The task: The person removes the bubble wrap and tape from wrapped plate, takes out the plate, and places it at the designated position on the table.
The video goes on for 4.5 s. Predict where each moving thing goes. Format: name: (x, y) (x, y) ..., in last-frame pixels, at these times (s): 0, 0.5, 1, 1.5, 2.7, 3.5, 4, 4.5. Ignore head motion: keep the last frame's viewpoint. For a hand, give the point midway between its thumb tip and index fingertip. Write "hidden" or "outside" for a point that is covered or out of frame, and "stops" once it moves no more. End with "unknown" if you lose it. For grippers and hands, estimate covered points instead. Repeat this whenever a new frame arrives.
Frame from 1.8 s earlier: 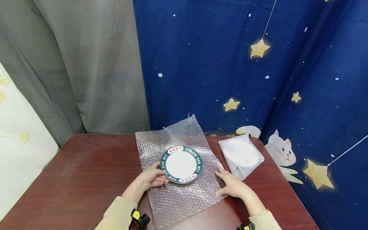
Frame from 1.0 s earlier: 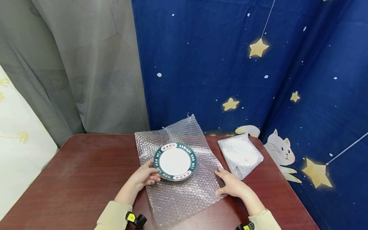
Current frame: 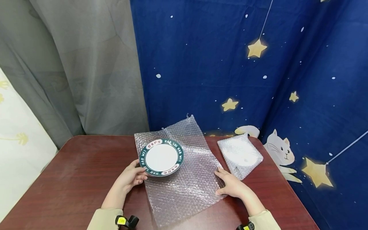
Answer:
white plate with green lettered rim: (162, 158) (151, 154) (144, 153) (138, 152) (122, 152) (114, 154) (110, 156) (108, 158)
left hand: (140, 164) (129, 162) (122, 162) (117, 161) (103, 163) (95, 168) (93, 171) (91, 173)

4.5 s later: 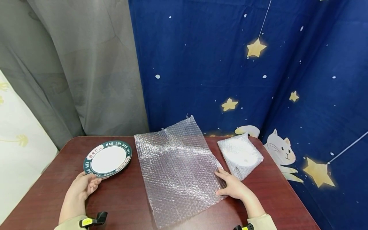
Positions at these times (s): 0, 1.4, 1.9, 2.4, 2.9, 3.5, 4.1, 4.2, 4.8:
left hand: (91, 174) (91, 177) (86, 176) (80, 175) (89, 172) (115, 158) (138, 148) (142, 147) (162, 143)
right hand: (212, 184) (212, 184) (212, 183) (213, 180) (216, 176) (225, 168) (236, 161) (238, 160) (251, 152)

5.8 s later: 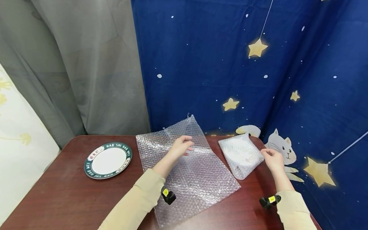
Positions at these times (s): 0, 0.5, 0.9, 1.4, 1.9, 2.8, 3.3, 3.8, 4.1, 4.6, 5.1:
left hand: (190, 141) (197, 143) (202, 144) (209, 146) (213, 148) (218, 150) (220, 152) (222, 153) (224, 155) stops
right hand: (261, 151) (263, 152) (263, 150) (264, 153) (265, 154) (261, 156) (259, 157) (257, 158) stops

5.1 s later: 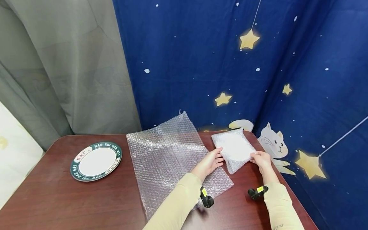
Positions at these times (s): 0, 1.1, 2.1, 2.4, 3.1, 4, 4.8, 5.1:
bubble-wrapped white plate: (235, 149) (235, 147) (232, 146) (231, 146) (224, 148) (208, 152) (191, 156) (185, 159)
left hand: (219, 150) (221, 150) (219, 152) (215, 153) (208, 155) (190, 159) (171, 165) (166, 167)
right hand: (248, 155) (251, 152) (250, 151) (249, 151) (242, 152) (228, 155) (209, 159) (204, 162)

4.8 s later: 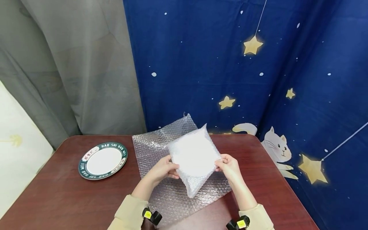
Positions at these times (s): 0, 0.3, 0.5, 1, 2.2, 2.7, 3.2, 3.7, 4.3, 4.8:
bubble-wrapped white plate: (194, 158) (188, 160) (186, 162) (183, 164) stops
left hand: (175, 165) (170, 167) (167, 168) (164, 170) (161, 168) stops
right hand: (213, 161) (207, 164) (205, 165) (200, 167) (198, 169) (198, 169) (200, 166) (199, 169) (196, 168) (193, 167)

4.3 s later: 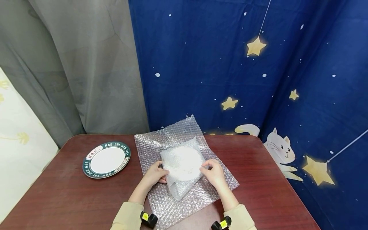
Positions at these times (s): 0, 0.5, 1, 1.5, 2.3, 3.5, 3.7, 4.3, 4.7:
right hand: (198, 168) (195, 167) (190, 172) (187, 176) stops

